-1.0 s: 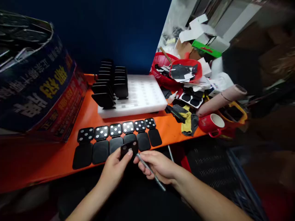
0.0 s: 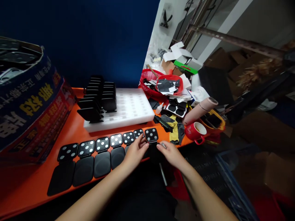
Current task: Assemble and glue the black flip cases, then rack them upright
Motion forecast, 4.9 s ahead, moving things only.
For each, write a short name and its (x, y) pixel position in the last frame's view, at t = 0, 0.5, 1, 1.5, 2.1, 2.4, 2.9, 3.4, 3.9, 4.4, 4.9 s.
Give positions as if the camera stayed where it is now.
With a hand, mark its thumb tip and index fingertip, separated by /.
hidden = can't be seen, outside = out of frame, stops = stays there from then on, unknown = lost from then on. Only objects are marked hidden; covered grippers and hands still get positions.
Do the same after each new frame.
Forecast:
black flip case: (153, 144) (151, 141) (147, 139) stops
black flip case: hidden hidden hidden outside (127, 151) (145, 135) (167, 122) (144, 139) (119, 159) (122, 161) (120, 158)
black flip case: hidden hidden hidden outside (111, 178) (121, 142) (139, 110) (132, 114) stops
metal rod tool: (164, 146) (162, 137) hidden hidden (140, 143) (155, 148) (171, 137) (154, 137) (144, 156) hidden hidden
left hand: (151, 145)/(150, 138) (155, 166)/(156, 148) outside outside (115, 169)/(116, 165) (119, 137)/(121, 134) (135, 106)/(136, 108) (143, 144)/(144, 143) (122, 161)/(125, 147) (120, 176)/(122, 151) (119, 173)/(121, 153)
right hand: (157, 145)/(159, 151) (155, 136)/(160, 142) unknown

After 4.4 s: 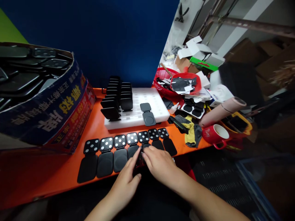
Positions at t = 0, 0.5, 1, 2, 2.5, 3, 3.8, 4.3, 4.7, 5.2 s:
black flip case: (140, 159) (137, 156) (137, 157) (141, 160) (139, 168) (139, 161) (137, 166) (140, 166) (138, 167) (134, 160)
metal rod tool: hidden hidden hidden hidden (143, 152) (140, 165) (142, 154) (141, 156) (140, 158) (139, 160)
left hand: (138, 174)/(139, 150) (137, 171)/(137, 152) (138, 170)/(136, 149) (137, 178)/(140, 153) (144, 179)/(139, 153) (137, 173)/(138, 149) (138, 163)/(141, 154) (135, 174)/(141, 158) (137, 174)/(142, 160) (137, 164)/(138, 153)
right hand: (144, 154)/(145, 158) (135, 163)/(137, 165) (137, 166)/(139, 166) (141, 159)/(144, 164) (144, 152)/(141, 161) (140, 167)/(141, 170) (144, 150)/(141, 158) (141, 164)/(145, 171) (139, 164)/(144, 172) (140, 161)/(140, 170)

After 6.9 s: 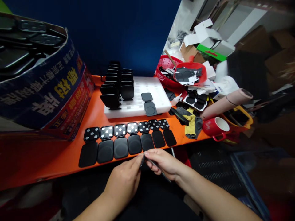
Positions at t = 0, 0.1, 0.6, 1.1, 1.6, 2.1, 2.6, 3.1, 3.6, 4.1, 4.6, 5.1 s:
black flip case: (142, 162) (141, 160) (139, 159) (134, 158) (148, 165) (164, 151) (181, 128) (178, 126) stops
black flip case: (149, 104) (149, 104) (149, 104) (149, 104) (149, 104) (149, 104) (149, 104) (149, 104) (143, 134) (141, 149) (138, 145) (144, 146)
metal rod tool: (158, 168) (157, 170) (155, 169) (154, 173) (161, 184) (175, 158) (185, 131) (175, 150) (154, 151) (154, 135) hidden hidden
left hand: (139, 168)/(145, 154) (138, 165)/(144, 153) (137, 164)/(143, 153) (136, 159)/(139, 153) (142, 174)/(151, 164) (156, 139)/(155, 135) (177, 152)/(181, 138) (172, 152)/(174, 142) (145, 142)/(148, 134) (145, 154)/(146, 144) (142, 158)/(140, 140) (139, 162)/(141, 139)
right hand: (144, 153)/(148, 161) (142, 151)/(146, 159) (142, 149)/(143, 158) (142, 155)/(143, 162) (148, 158)/(149, 166) (168, 157)/(170, 161) (183, 129)/(185, 133) (157, 113)/(159, 120) (144, 151)/(145, 145) (145, 136)/(145, 130) (145, 142)/(144, 143) (142, 150)/(146, 148)

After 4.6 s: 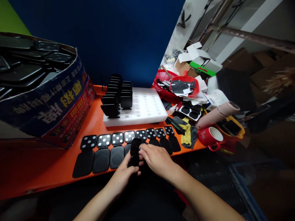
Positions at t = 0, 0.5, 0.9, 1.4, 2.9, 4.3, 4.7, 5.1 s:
black flip case: (135, 153) (141, 155) (140, 158) (139, 159) (133, 158) (126, 160) (136, 179) (143, 182)
metal rod tool: hidden hidden hidden hidden hidden (149, 175) (155, 195) (160, 204)
left hand: (138, 168)/(137, 149) (136, 172)/(138, 148) (139, 175)/(141, 151) (136, 173)/(138, 147) (137, 169)/(137, 152) (131, 160)/(133, 161) (135, 180)/(143, 170) (140, 187)/(152, 175)
right hand: (142, 151)/(141, 152) (138, 159)/(143, 157) (139, 155)/(140, 160) (139, 159)/(141, 161) (138, 153)/(138, 162) (142, 155)/(137, 167) (140, 175)/(142, 181) (150, 170)/(149, 179)

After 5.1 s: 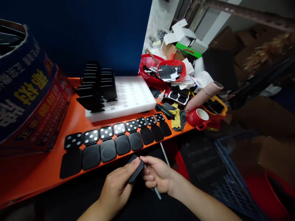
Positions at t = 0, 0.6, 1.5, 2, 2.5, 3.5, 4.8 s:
black flip case: (136, 169) (123, 156) (150, 143) (138, 135) (129, 103) stops
metal rod tool: (153, 185) (153, 161) (155, 167) (165, 157) stops
small white glue bottle: (160, 97) (160, 97) (160, 97) (160, 97) (160, 97) (169, 110) (169, 111)
left hand: (132, 174)/(142, 161) (127, 155)/(128, 155) (149, 143)/(150, 146) (133, 138)/(134, 139) (128, 143)/(131, 141) (166, 148)/(167, 133) (166, 146)/(166, 132)
right hand: (140, 158)/(141, 166) (148, 147)/(149, 154) (157, 140)/(153, 142) (143, 128)/(141, 130) (146, 113)/(145, 112) (166, 107)/(166, 108) (167, 107)/(167, 108)

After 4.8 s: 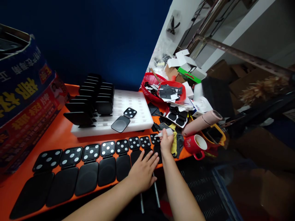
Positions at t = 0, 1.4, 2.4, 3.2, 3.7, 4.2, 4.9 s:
small white glue bottle: (166, 133) (166, 136) (157, 137) (155, 133) (155, 135) (154, 135) (145, 137)
right hand: (165, 129)/(164, 130) (163, 132)/(162, 133) (154, 132)/(153, 134) (152, 130)/(153, 130) (153, 131)/(151, 133) (151, 131)/(151, 133) (141, 135)/(141, 136)

